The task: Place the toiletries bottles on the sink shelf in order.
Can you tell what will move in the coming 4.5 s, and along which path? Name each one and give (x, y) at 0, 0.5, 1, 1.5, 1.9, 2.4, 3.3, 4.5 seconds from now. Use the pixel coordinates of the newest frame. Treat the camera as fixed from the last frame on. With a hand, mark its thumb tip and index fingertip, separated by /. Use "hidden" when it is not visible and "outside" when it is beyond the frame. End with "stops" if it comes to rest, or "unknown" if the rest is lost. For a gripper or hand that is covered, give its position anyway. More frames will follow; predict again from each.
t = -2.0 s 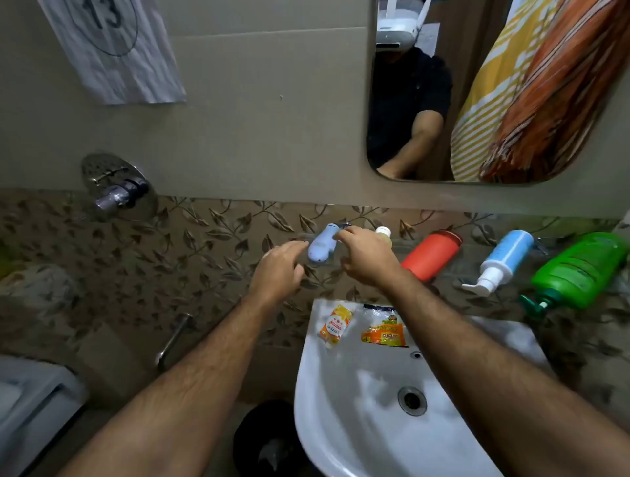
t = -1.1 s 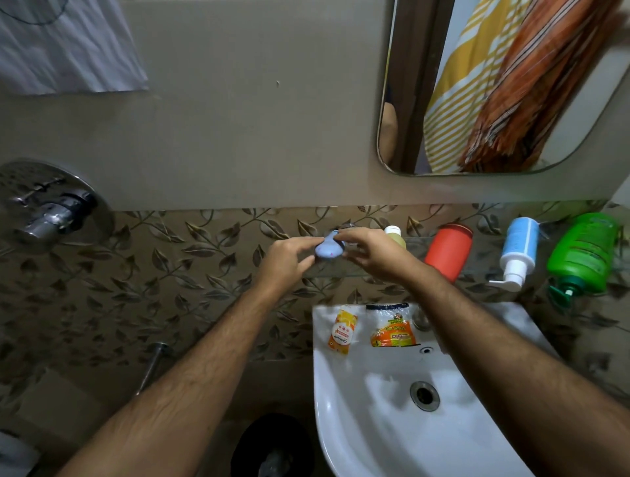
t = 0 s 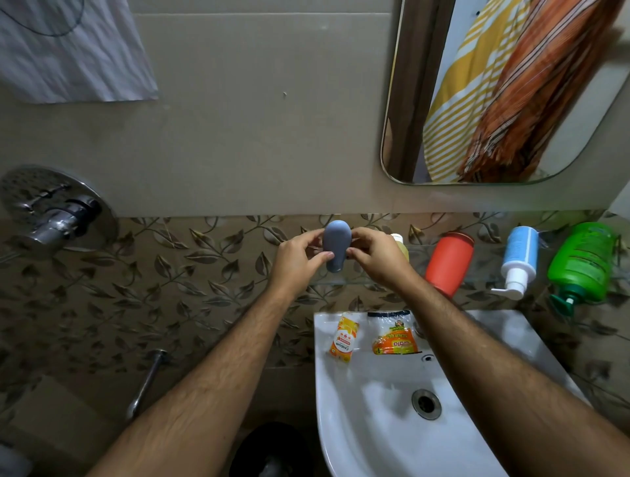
small yellow squeeze bottle: (402, 249) (402, 249) (396, 261) (408, 248) (406, 238) (398, 237) stops
red bottle: (449, 263) (449, 263) (449, 263) (449, 263) (449, 263) (449, 263) (459, 264) (483, 217)
left hand: (331, 254)/(325, 231) (385, 285)/(387, 261) (391, 280)/(395, 252) (410, 254)/(401, 237) (399, 246)/(393, 229) (391, 246)/(382, 226) (433, 298)/(434, 260) (461, 231)/(450, 208)
right hand: (349, 250)/(344, 238) (418, 255)/(400, 241) (411, 270)/(395, 247) (421, 261)/(403, 238) (411, 242)/(407, 234) (403, 241)/(401, 230) (455, 289)/(439, 247) (480, 228)/(475, 210)

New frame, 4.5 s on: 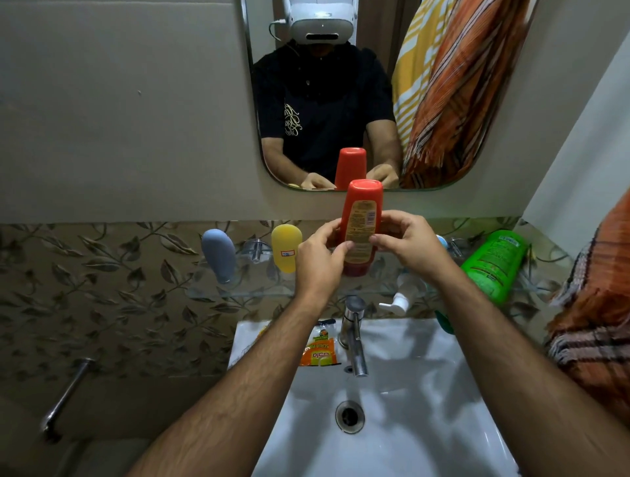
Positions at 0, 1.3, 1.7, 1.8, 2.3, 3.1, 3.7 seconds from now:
light blue bottle with white pump: (440, 246) (416, 271) (423, 241) (430, 239) (426, 236) (421, 235) (420, 237)
left hand: (350, 241)/(342, 216) (401, 304)/(400, 276) (417, 256)/(400, 225) (415, 258)/(405, 228) (422, 255)/(411, 225) (419, 258)/(406, 226) (410, 267)/(404, 240)
right hand: (371, 238)/(365, 219) (435, 279)/(412, 255) (423, 263)/(420, 232) (423, 251)/(425, 226) (436, 259)/(427, 231) (436, 257)/(419, 231) (446, 250)/(440, 217)

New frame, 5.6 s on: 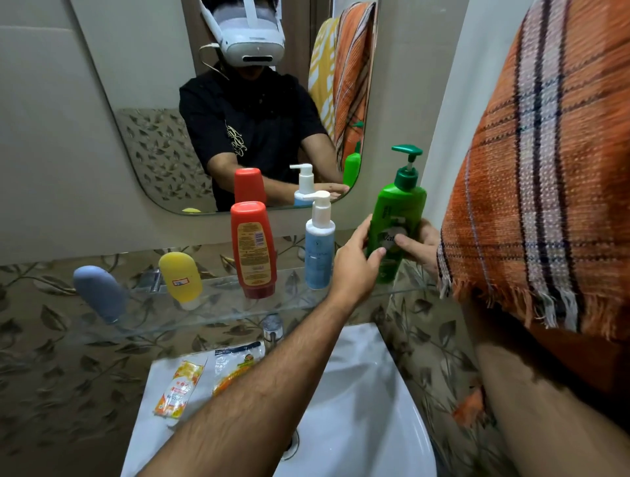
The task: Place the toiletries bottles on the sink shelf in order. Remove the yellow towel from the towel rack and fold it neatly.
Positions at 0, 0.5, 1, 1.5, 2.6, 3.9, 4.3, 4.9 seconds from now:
green pump bottle: (396, 224) (393, 223) (392, 224) (384, 236) stops
left hand: (381, 251)/(371, 213) (375, 257)/(368, 220) (381, 266)/(368, 227) (387, 300)/(369, 260) unknown
right hand: (393, 237)/(396, 223) (389, 245)/(394, 229) (392, 255)/(395, 240) (387, 279)/(416, 246) unknown

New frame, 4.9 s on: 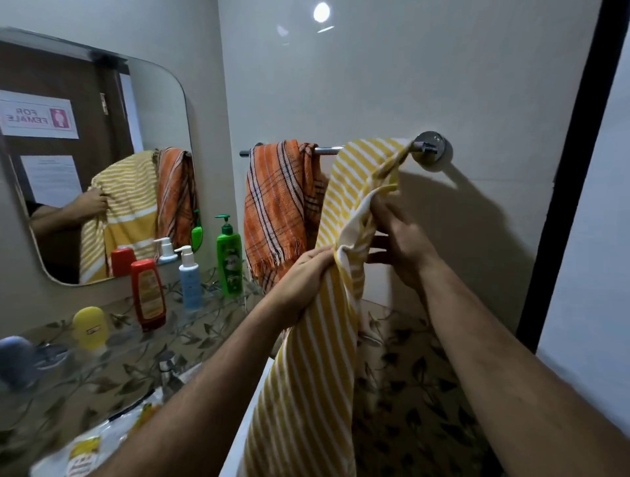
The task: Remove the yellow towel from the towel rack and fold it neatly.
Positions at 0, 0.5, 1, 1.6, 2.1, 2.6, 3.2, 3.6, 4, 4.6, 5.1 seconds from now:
yellow and white striped towel: (320, 325) (336, 363) (306, 387) (244, 446) (185, 471) (170, 470) outside outside outside outside outside
left hand: (335, 247)/(357, 251) (312, 248)/(324, 263) (268, 265)/(271, 290) (228, 278)/(233, 291) (152, 354)/(175, 356) (39, 421)/(73, 407) outside outside unknown
right hand: (370, 199)/(356, 212) (332, 217)/(350, 236) (334, 269)/(349, 265) (229, 384)/(238, 383) (179, 327)/(185, 341) (140, 384)/(129, 376) outside outside unknown

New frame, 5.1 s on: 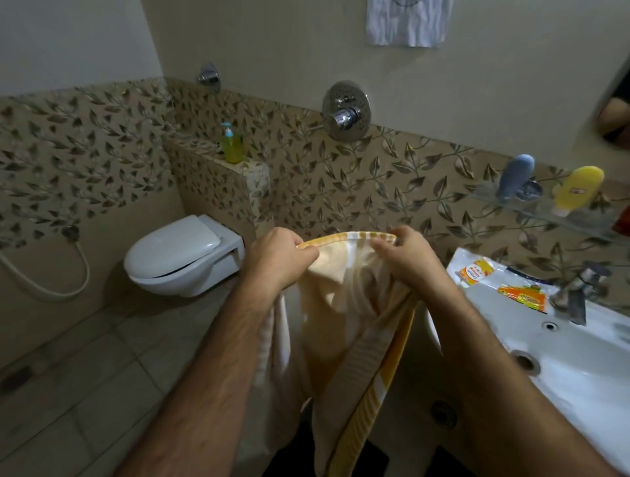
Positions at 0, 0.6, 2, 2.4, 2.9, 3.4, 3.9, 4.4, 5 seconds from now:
yellow and white striped towel: (340, 339) (347, 337) (426, 322) (428, 326) (432, 343) (406, 339) (392, 354) stops
left hand: (312, 251)/(294, 263) (303, 281)/(296, 287) (385, 261)/(377, 227) (363, 249)/(368, 244) (395, 272)/(393, 239) (345, 272)/(351, 268) (370, 282)/(374, 278) (373, 284)/(371, 246) (359, 271)/(366, 266)
right hand: (372, 237)/(383, 236) (388, 238)/(399, 251) (400, 256)/(411, 260) (419, 261)/(439, 270) (397, 266)/(413, 274) (404, 274)/(412, 284) (378, 283)/(388, 289) (379, 272)/(396, 283) (378, 288)/(393, 293)

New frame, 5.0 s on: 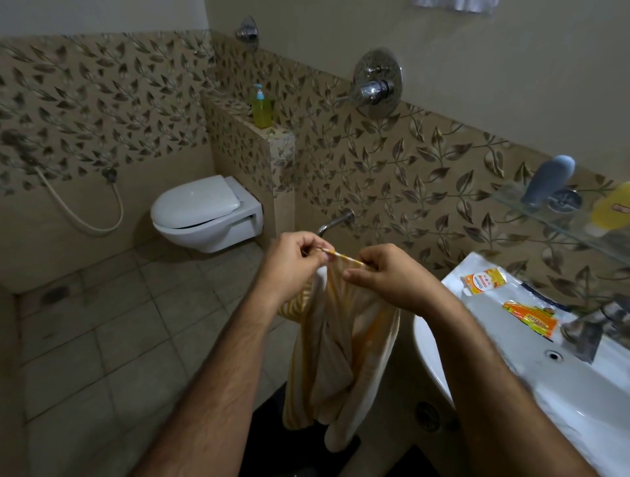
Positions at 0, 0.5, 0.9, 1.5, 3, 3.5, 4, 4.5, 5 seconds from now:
yellow and white striped towel: (340, 344) (344, 332) (345, 333) (326, 356) (341, 338) (329, 348) (339, 364) (337, 352) (337, 348)
left hand: (327, 254)/(334, 249) (294, 244)/(299, 241) (299, 257)/(297, 238) (325, 277)/(331, 271) (291, 252)/(303, 249) (306, 278)/(310, 270) (335, 277)/(346, 260) (314, 267)/(320, 267) (274, 263)/(267, 244)
right hand: (339, 274)/(355, 283) (376, 242)/(383, 249) (360, 243)/(370, 254) (328, 263)/(336, 266) (369, 269)/(378, 276) (351, 247)/(356, 256) (336, 262)/(341, 267) (360, 278)/(368, 287) (381, 227)/(378, 233)

